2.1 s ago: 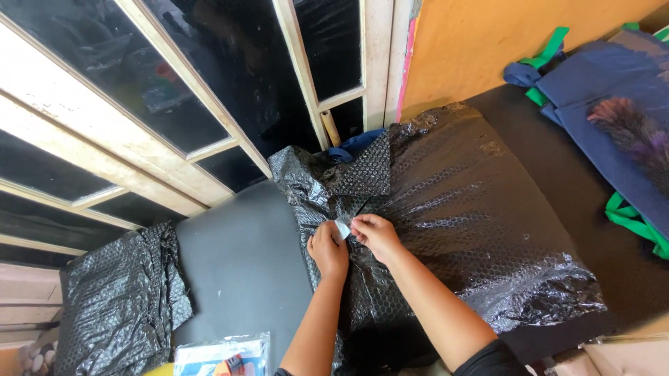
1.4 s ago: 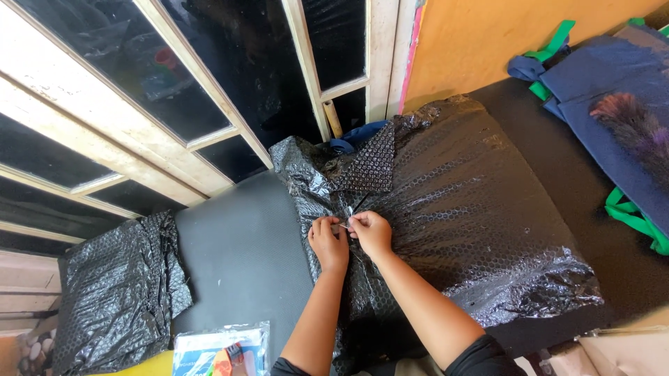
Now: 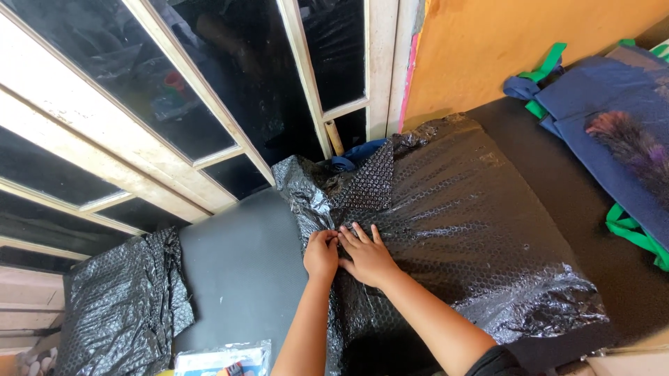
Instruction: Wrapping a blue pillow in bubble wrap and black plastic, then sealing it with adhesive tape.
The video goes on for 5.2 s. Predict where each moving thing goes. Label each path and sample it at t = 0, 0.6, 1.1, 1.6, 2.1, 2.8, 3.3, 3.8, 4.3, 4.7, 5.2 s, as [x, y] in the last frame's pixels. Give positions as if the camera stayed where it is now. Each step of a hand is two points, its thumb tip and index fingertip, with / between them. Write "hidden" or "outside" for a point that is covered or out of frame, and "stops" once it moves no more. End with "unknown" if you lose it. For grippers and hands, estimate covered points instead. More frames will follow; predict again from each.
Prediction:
orange tape dispenser with tape roll: [234, 372] [234, 372] [234, 372] [234, 372] [234, 372] [234, 372] [234, 372] [234, 372] [234, 372] [234, 372] outside
pillow wrapped in black bubble wrap: [439, 240] [439, 240] [439, 240] [439, 240] [419, 242] [426, 238] [428, 238] [433, 235] [436, 241] stops
strip of clear tape: [338, 238] hidden hidden [367, 281] stops
left hand: [336, 240]/[336, 238] [338, 255]/[331, 236] [331, 281]/[314, 260] [343, 358]/[316, 326] [351, 360]/[351, 354] outside [364, 366]/[340, 366] [335, 370]/outside outside outside/[336, 367] outside
right hand: [338, 262]/[338, 235] [338, 275]/[338, 234] [330, 279]/[336, 231] [435, 329]/[447, 290] [473, 319]/[464, 301] [478, 300]/[468, 291] [471, 323]/[458, 304] [473, 320]/[460, 309] [440, 351]/[428, 333] [424, 360]/[414, 323] [411, 349]/[410, 311]

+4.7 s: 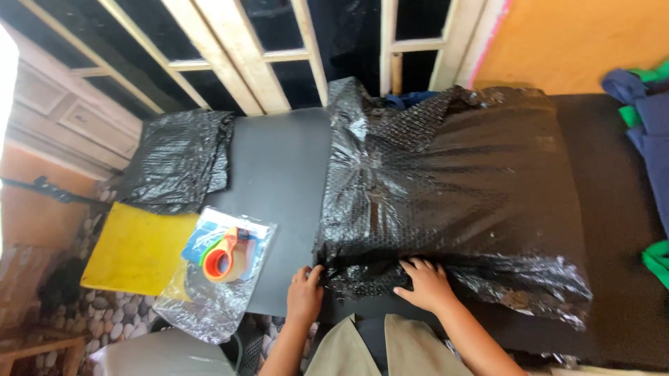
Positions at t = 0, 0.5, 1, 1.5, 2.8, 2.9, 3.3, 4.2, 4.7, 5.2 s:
orange tape dispenser with tape roll: [225, 258] [225, 257] [224, 253] [303, 277] [397, 343] [389, 341] [363, 330] [360, 344] [384, 355] [370, 356]
left hand: [317, 288]/[321, 267] [244, 268]/[209, 254] [239, 264]/[199, 253] [303, 302]/[292, 270] outside/[382, 317] outside/[373, 315] [372, 371]/[352, 314] outside/[348, 373] outside/[364, 360] outside/[352, 365]
right hand: [395, 289]/[400, 261] [388, 282]/[402, 254] [395, 288]/[408, 264] [446, 296]/[443, 290] [422, 327]/[445, 307] [411, 328]/[427, 305] [387, 319]/[391, 324] [389, 340]/[399, 348] [433, 358]/[442, 365] [458, 322]/[470, 334]

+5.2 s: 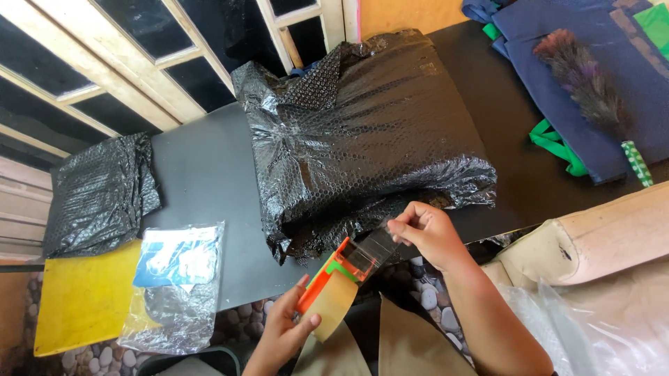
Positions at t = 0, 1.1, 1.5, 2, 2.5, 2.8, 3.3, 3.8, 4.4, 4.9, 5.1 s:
orange tape dispenser with tape roll: [334, 289] [341, 312] [343, 313] [346, 315] [353, 308] [343, 299] [332, 305] [332, 305] [327, 306] stops
strip of clear tape: [378, 244] [376, 261] [370, 276] [370, 285] [444, 267] [476, 256] [483, 252] [480, 243] stops
left hand: [321, 314]/[318, 300] [330, 335]/[330, 330] [333, 337]/[323, 336] [336, 340]/[324, 337] [339, 331]/[341, 315] [328, 322]/[334, 306] [317, 326]/[321, 325] [324, 329]/[325, 317] [323, 333]/[317, 325] [311, 335]/[305, 324] [316, 333]/[302, 329]
right hand: [390, 225]/[401, 230] [380, 242]/[395, 243] [366, 255]/[383, 256] [362, 273]/[378, 276] [447, 253]/[445, 253] [474, 243]/[471, 243] [477, 243]/[474, 242] [479, 228]/[491, 232] [347, 281]/[352, 267] [345, 282]/[353, 287] [349, 284]/[358, 287]

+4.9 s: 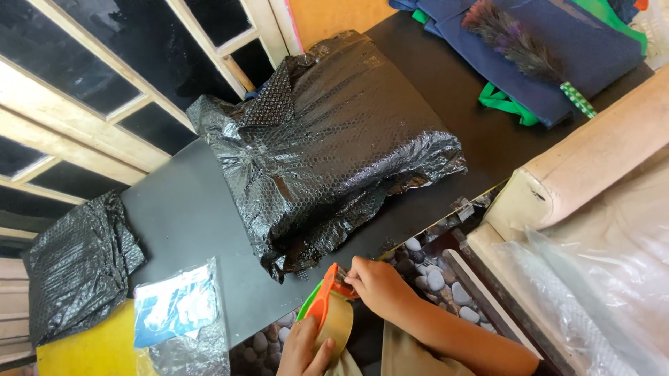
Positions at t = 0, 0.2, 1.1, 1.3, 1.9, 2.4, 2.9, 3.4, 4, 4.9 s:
orange tape dispenser with tape roll: [329, 310] [334, 309] [362, 303] [365, 302] [372, 290] [362, 294] [360, 297] [338, 294] [326, 295] [336, 294]
strip of clear tape: hidden hidden [386, 260] [383, 275] [389, 266] [452, 228] [449, 226] stops
left hand: [329, 338]/[321, 329] [334, 334]/[319, 335] [360, 331]/[351, 327] [366, 328]/[350, 327] [372, 321]/[360, 321] [360, 317]/[346, 320] [358, 318]/[346, 326] [341, 321]/[327, 306] [343, 327]/[324, 326] [346, 322]/[329, 318]
right hand: [348, 278]/[357, 281] [352, 277]/[361, 278] [385, 245]/[396, 248] [376, 269]/[386, 268] [392, 271]/[401, 266] [445, 222]/[447, 221] [442, 221]/[442, 221] [408, 200]/[414, 203] [341, 262]/[349, 262] [380, 243]/[394, 246]

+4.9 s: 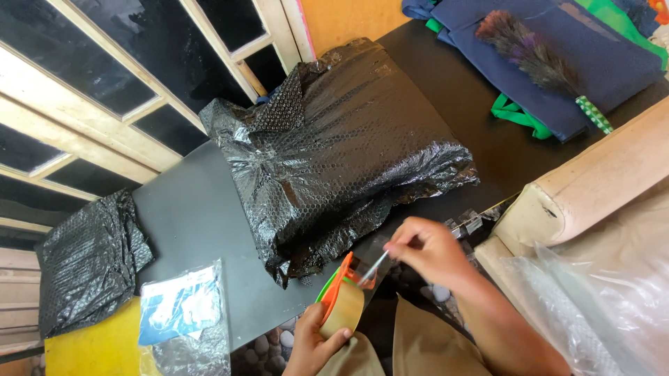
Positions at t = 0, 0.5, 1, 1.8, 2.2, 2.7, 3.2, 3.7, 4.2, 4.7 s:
orange tape dispenser with tape roll: [341, 298] [357, 303] [364, 303] [365, 306] [363, 304] [360, 306] [341, 301] [326, 287] [331, 296] [330, 299]
strip of clear tape: [374, 265] [377, 267] [385, 279] [383, 282] [429, 255] [435, 248] [428, 245] [434, 251] [427, 246] [429, 248]
left hand: [350, 327]/[332, 322] [356, 329]/[340, 330] [364, 323]/[337, 331] [365, 331]/[341, 334] [359, 327]/[341, 330] [356, 328]/[340, 335] [336, 314]/[321, 325] [334, 302]/[314, 313] [336, 312]/[318, 321] [335, 315]/[314, 324]
right hand: [387, 249]/[401, 252] [374, 250]/[394, 250] [377, 263]/[394, 264] [382, 278]/[391, 278] [420, 250]/[418, 249] [430, 241]/[425, 241] [423, 242]/[427, 241] stops

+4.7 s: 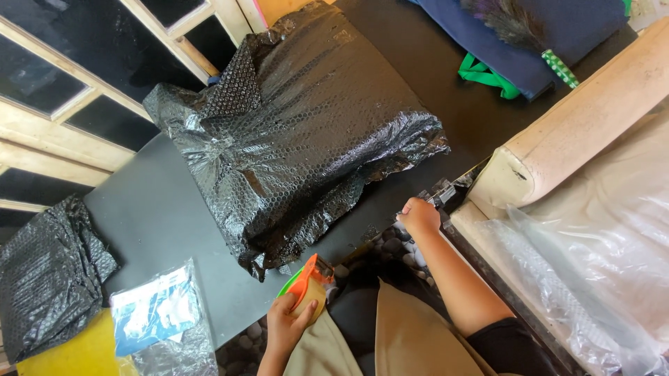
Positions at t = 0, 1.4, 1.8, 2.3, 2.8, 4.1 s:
orange tape dispenser with tape roll: [307, 287] [343, 267] [335, 289] [324, 308] [322, 322] [308, 320]
strip of clear tape: hidden hidden hidden [351, 260] [344, 273] [385, 241]
left hand: [313, 303]/[293, 315] [358, 292]/[338, 301] [340, 307]/[324, 322] [333, 329]/[308, 342] [321, 344]/[303, 354] [307, 340]/[289, 355]
right hand: [401, 217]/[405, 215] [359, 238]/[364, 237] [343, 255]/[356, 253] [358, 240]/[371, 239] [339, 258]/[354, 253] [385, 232]/[383, 235]

